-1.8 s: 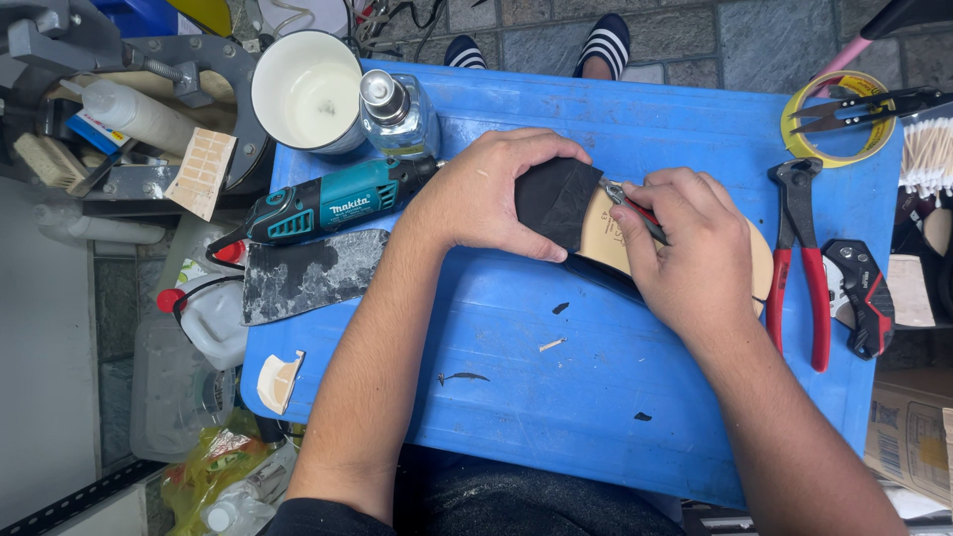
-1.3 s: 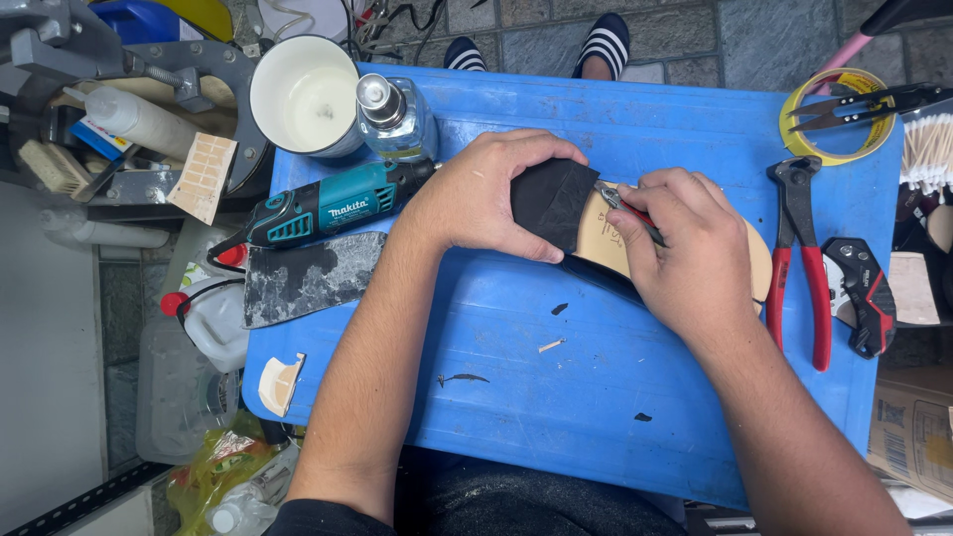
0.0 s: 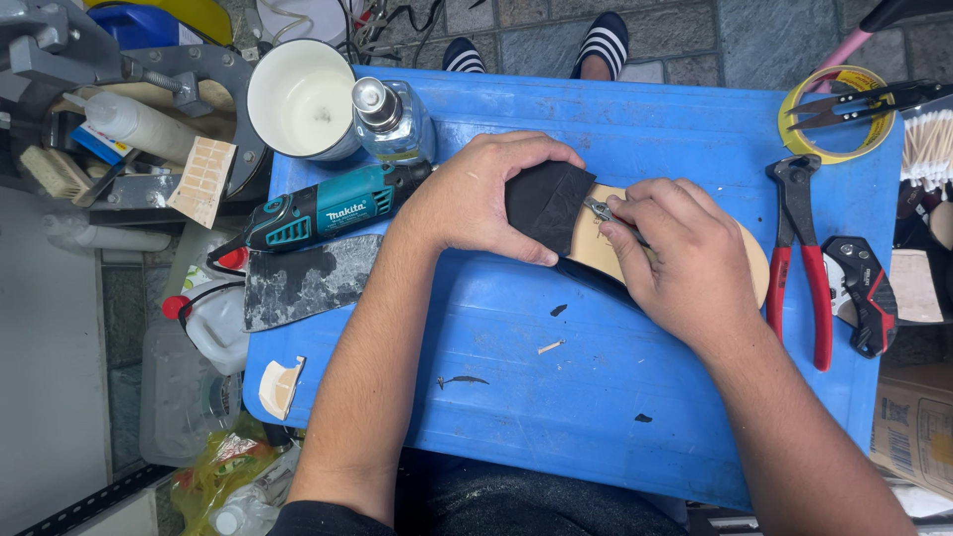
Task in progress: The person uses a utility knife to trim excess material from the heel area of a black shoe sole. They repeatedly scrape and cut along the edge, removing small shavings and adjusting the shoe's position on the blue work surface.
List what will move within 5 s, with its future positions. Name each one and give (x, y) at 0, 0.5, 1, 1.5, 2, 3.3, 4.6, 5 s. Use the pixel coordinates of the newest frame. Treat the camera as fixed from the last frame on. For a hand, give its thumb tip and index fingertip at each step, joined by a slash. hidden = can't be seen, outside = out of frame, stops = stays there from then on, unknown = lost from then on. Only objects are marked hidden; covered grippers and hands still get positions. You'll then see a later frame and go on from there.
black dress shoe with tan sole: (610, 246) (604, 245) (597, 233) (605, 226) (604, 231) (599, 241) stops
gray and red utility knife: (637, 235) (633, 234) (625, 204) (631, 188) (629, 198) (626, 218) (635, 212) (630, 204)
left hand: (546, 266)/(579, 168) (550, 264)/(582, 159) (535, 129)/(547, 135) (532, 107)/(546, 122) (537, 113)/(549, 126) (532, 123)/(551, 132) stops
right hand: (605, 227)/(618, 213) (604, 230)/(617, 216) (596, 201)/(602, 181) (595, 188)/(604, 173) (599, 196)/(602, 180) (596, 216)/(602, 201) (604, 203)/(612, 187) (604, 198)/(611, 184)

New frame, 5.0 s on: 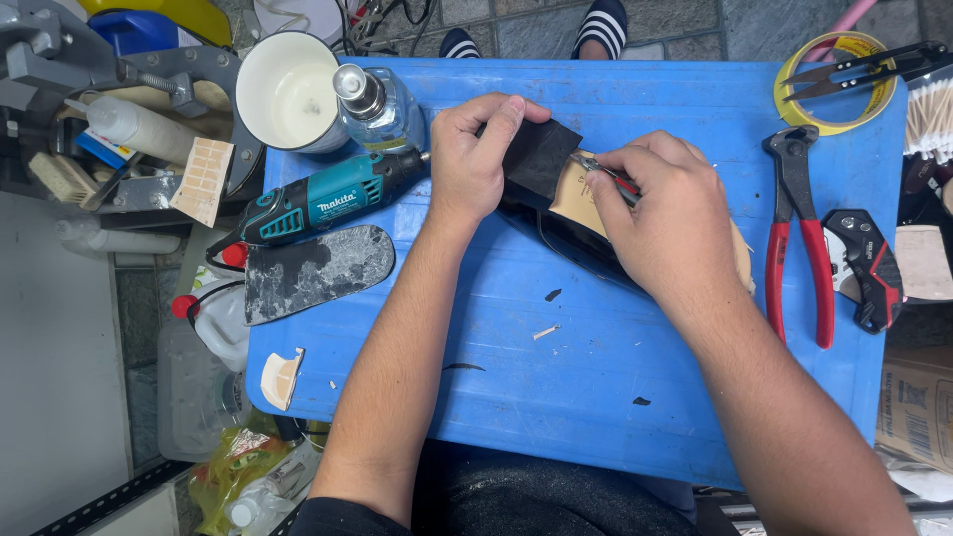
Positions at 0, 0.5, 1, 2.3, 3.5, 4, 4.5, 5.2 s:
black dress shoe with tan sole: (597, 223) (597, 223) (595, 225) (587, 224) (585, 225) (581, 223) (581, 220) (582, 211)
gray and red utility knife: (622, 183) (622, 186) (621, 193) (617, 205) (613, 216) (611, 220) (607, 223) (598, 244)
right hand: (595, 178)/(603, 163) (591, 182)/(602, 167) (590, 189)/(598, 174) (589, 199)/(595, 186) (584, 208)/(587, 195) (581, 217)/(585, 201) (579, 225)/(582, 203) (572, 254)/(573, 232)

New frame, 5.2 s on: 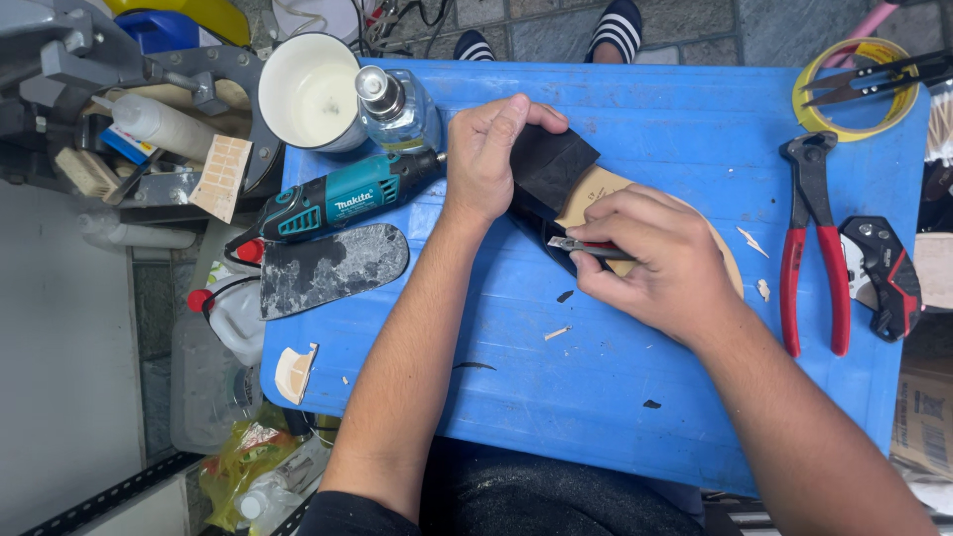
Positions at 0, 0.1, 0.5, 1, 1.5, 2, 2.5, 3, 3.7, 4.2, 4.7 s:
black dress shoe with tan sole: (591, 216) (593, 213) (602, 283) (573, 337) (583, 329) (606, 310) (617, 310) stops
gray and red utility knife: (606, 250) (616, 246) (719, 159) (707, 179) (732, 183) (739, 206) (678, 246) (665, 247) (664, 256) (662, 269) (667, 277)
left hand: (519, 99)/(555, 127) (515, 96)/(553, 128) (517, 110)/(529, 176) (534, 153)/(534, 189) (536, 225)/(548, 187) (533, 218)/(540, 188) (554, 244)/(544, 189) stops
right hand: (580, 259)/(582, 237) (595, 253)/(597, 228) (711, 174)/(735, 143) (700, 180)/(722, 160) (749, 150)/(743, 110) (733, 204)/(668, 197) (587, 228)/(584, 207) (578, 228)/(581, 206) (580, 237)/(586, 220) (579, 246)/(589, 231) (586, 252)/(594, 238)

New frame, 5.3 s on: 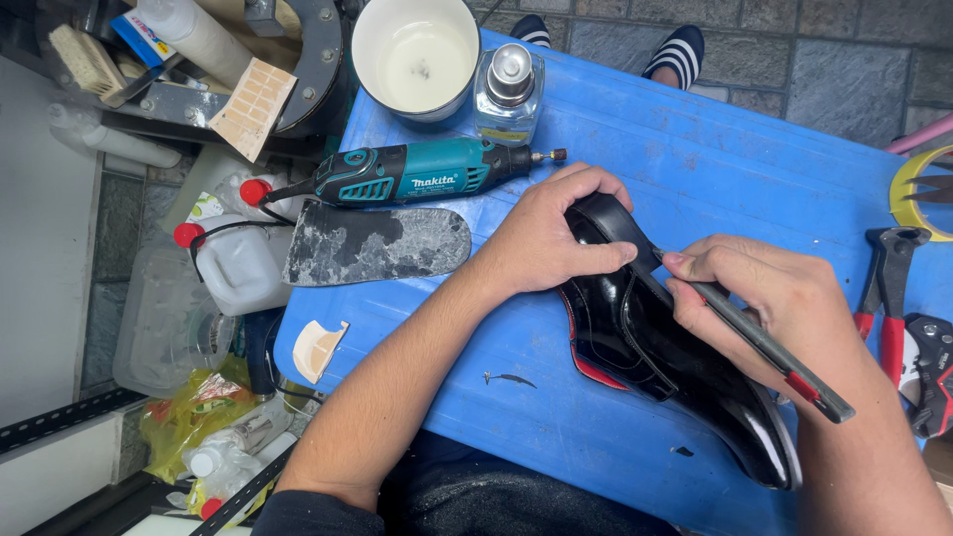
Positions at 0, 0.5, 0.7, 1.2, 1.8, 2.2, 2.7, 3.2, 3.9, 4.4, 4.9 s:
black dress shoe with tan sole: (672, 342) (673, 342) (673, 342) (673, 343) (651, 358) (666, 361) (701, 320) (706, 333) (708, 335) (711, 335) (719, 341)
gray and red utility knife: (753, 333) (764, 346) (766, 351) (815, 386) (842, 320) (760, 321) (844, 324) (828, 322) (798, 330) (803, 332) (807, 346)
left hand: (629, 257)/(621, 211) (629, 257)/(621, 209) (629, 257)/(622, 211) (625, 259)/(617, 213) (606, 349)/(600, 253) (681, 312)/(634, 183) (684, 285)/(691, 196) (679, 280)/(693, 171) (677, 289)/(682, 183) (682, 291)/(697, 186) (684, 296)/(704, 189)
right hand: (675, 292)/(683, 279) (680, 304)/(696, 294) (684, 308)/(698, 302) (719, 317)/(732, 316) (792, 281)/(785, 271) (693, 326)/(709, 284) (768, 328)/(803, 275) (786, 294)/(806, 257) (729, 279)/(735, 269) (738, 280)/(745, 273) (738, 293)/(746, 283)

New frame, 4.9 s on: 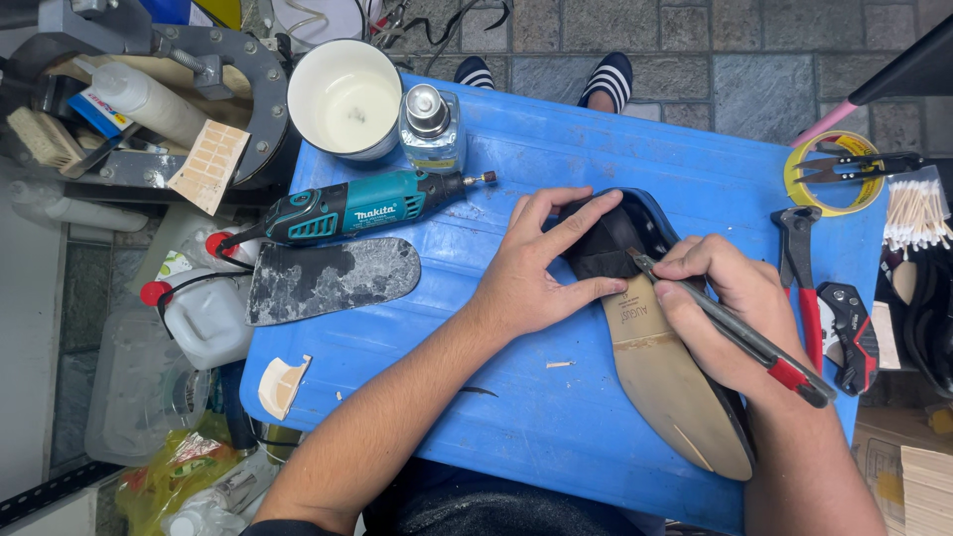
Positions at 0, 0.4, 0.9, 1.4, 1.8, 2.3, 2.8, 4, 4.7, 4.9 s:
black dress shoe with tan sole: (655, 333) (654, 335) (655, 334) (655, 333) (652, 332) (655, 340) (659, 344) (632, 337) (585, 343) (578, 342)
gray and red utility knife: (731, 328) (738, 329) (747, 340) (767, 339) (746, 330) (742, 328) (753, 327) (726, 316) (678, 326) (670, 333)
left hand: (621, 296)/(619, 197) (622, 298)/(620, 200) (624, 299)/(619, 202) (626, 303)/(609, 205) (623, 289)/(617, 206) (626, 310)/(628, 198) (626, 315)/(631, 210) (656, 183)/(628, 229) (614, 168)/(595, 212) (589, 176)/(558, 186)
right hand: (666, 287)/(672, 277) (655, 282)/(669, 281) (661, 294)/(680, 292) (678, 295)/(687, 292) (666, 291)/(674, 276) (657, 285)/(667, 274) (662, 288)/(676, 280) (657, 281)/(659, 277) (617, 282)/(621, 276) (615, 288)/(621, 283)

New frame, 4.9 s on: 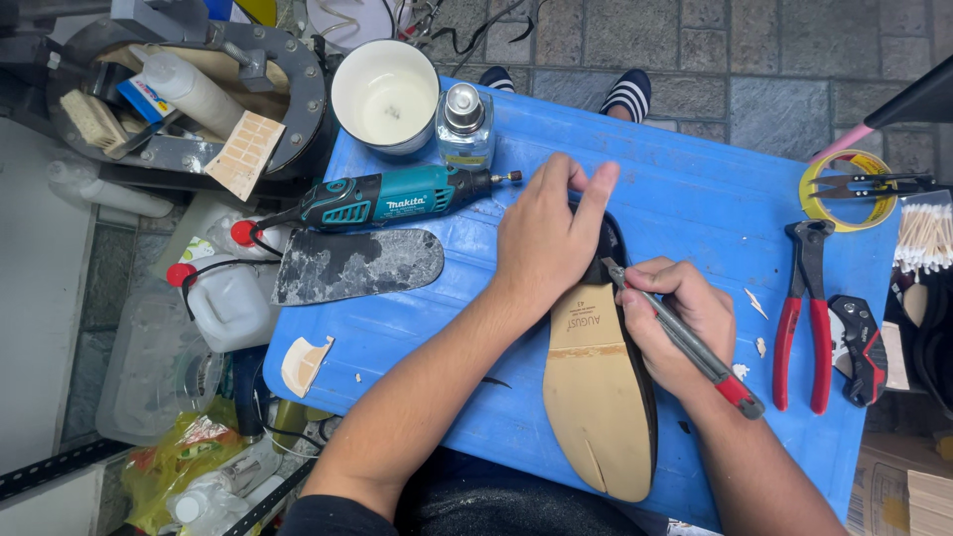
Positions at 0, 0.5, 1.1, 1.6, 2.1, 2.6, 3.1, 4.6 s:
black dress shoe with tan sole: (594, 342) (594, 336) (617, 340) (616, 341) stops
gray and red utility knife: (685, 338) (693, 323) (709, 333) (717, 343) (713, 326) (710, 323) (716, 333) (716, 335)
left hand: (615, 182)/(581, 192) (611, 288)/(610, 176) (626, 292)/(619, 181) (623, 293)/(617, 180) (613, 286)/(616, 179) (617, 280)/(617, 179) (622, 281)/(618, 184) (632, 288)/(617, 189)
right hand: (633, 292)/(640, 287) (647, 276)/(655, 270) (655, 278)/(665, 279) (661, 289)/(669, 293) (661, 273)/(665, 269) (657, 271)/(661, 267) (661, 278)/(671, 282) (666, 283)/(673, 277)

